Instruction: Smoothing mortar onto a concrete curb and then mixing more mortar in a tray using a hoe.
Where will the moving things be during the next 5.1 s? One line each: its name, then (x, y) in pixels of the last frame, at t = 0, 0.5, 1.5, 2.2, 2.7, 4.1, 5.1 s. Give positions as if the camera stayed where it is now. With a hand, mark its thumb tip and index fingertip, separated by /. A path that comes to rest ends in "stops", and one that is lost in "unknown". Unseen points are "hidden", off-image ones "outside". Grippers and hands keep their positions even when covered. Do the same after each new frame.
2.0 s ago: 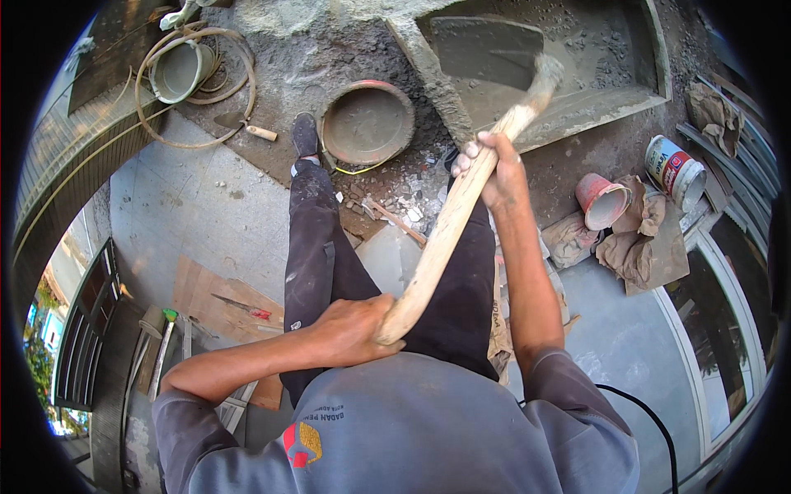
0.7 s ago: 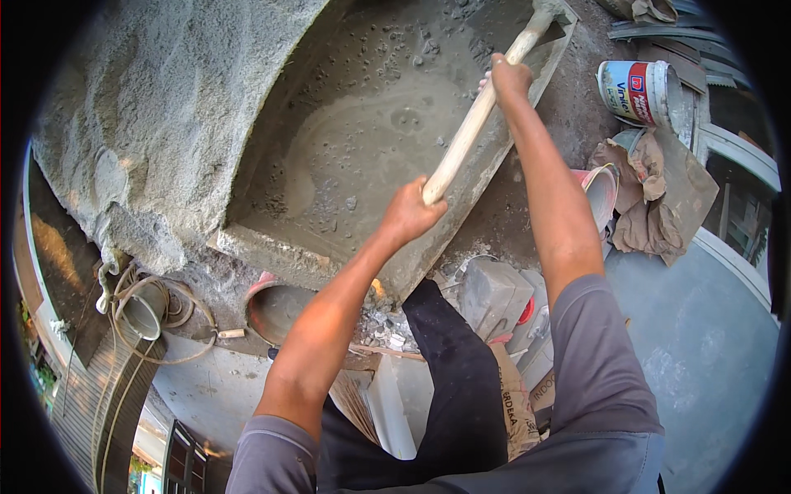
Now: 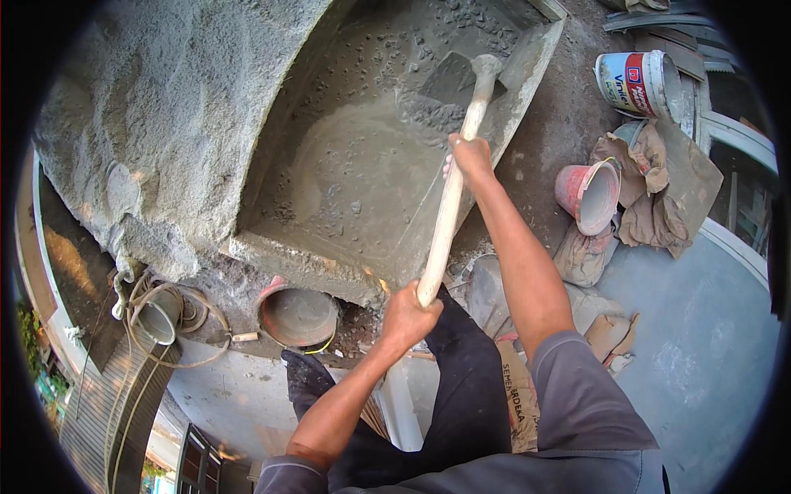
hoe with wooden handle: (460, 161) (444, 92) (385, 204) (393, 279) (404, 291) (290, 419) (415, 191)
mortar bucket with yellow handle: (298, 316) (298, 316) (298, 316) (298, 316) (298, 316) (298, 316) (306, 299)
left hand: (435, 301)/(427, 291) (437, 197)/(424, 190) (425, 325)/(415, 318) (443, 381)/(431, 376) (488, 373)/(469, 361) (294, 489)/(291, 473) (306, 345)/(305, 349)
right hand: (449, 138)/(451, 149) (440, 36)/(444, 46) (375, 152)/(381, 158) (380, 232)/(387, 234) (387, 242)/(395, 243) (299, 375)/(303, 373) (393, 156)/(398, 159)

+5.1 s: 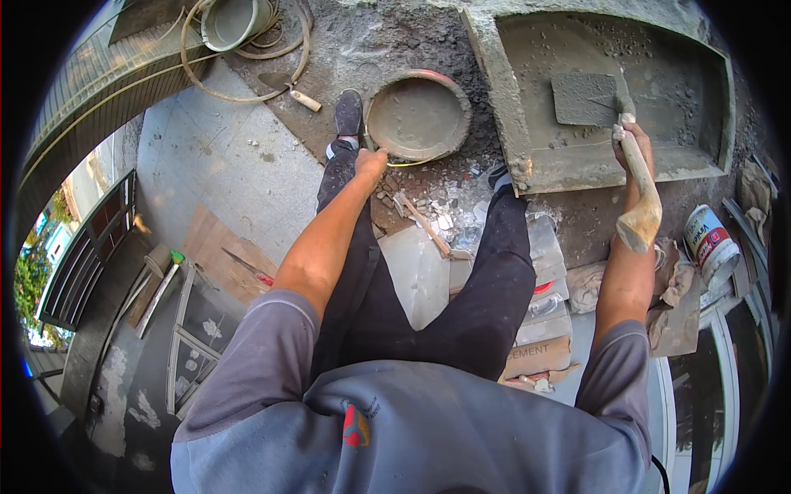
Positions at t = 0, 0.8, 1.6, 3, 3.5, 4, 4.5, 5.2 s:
hoe with wooden handle: (630, 148) (624, 129) (624, 129) (624, 129) (624, 129) (624, 129) (624, 129) hidden
mortar bucket with yellow handle: (417, 117) (423, 120) (280, 112) (233, 176) (229, 172) (230, 174) (229, 180) (229, 192)
trowel with wooden handle: (290, 89) (290, 89) (290, 89) (290, 89) (289, 88) (221, 178) (226, 183) (233, 71)
left hand: (387, 151)/(370, 155) (391, 153)/(373, 154) (256, 149)/(269, 159) (220, 190)/(223, 191) (215, 188)/(219, 185) (211, 181)/(224, 182) (220, 197)/(237, 198) (224, 210)/(231, 217)
right hand: (624, 118)/(624, 121) (600, 219)/(591, 220) (564, 255)/(563, 256) (309, 116)/(320, 116) (306, 100)/(319, 92) (241, 198)/(247, 196) (250, 202)/(255, 199) (274, 87)/(284, 73)

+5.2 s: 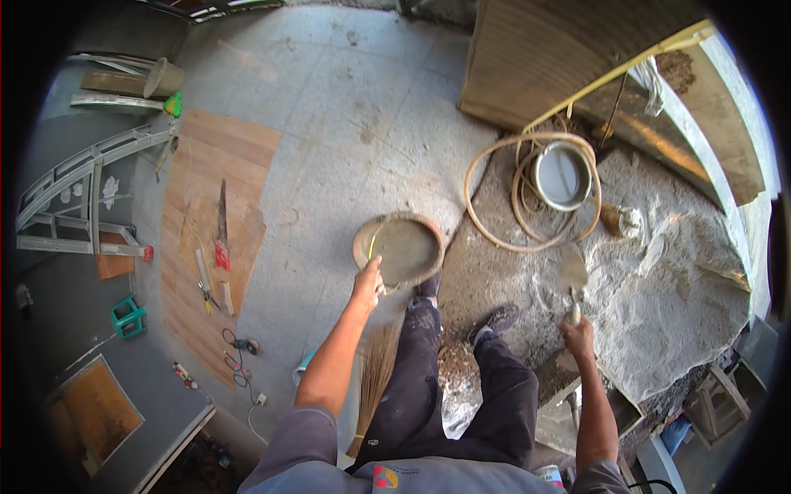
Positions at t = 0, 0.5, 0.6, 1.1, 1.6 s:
mortar bucket with yellow handle: (398, 251) (329, 312) (317, 321) (287, 319) (238, 245)
trowel with wooden handle: (575, 287) (604, 330) (588, 325) (529, 231) (379, 32)
left hand: (379, 257)/(375, 271) (322, 321)/(318, 333) (306, 329)/(304, 342) (264, 350)/(261, 360) (228, 269)/(226, 281)
right hand: (561, 323)/(569, 322) (588, 361)/(596, 361) (578, 358)/(588, 357) (533, 284)/(549, 287) (405, 77)/(420, 77)

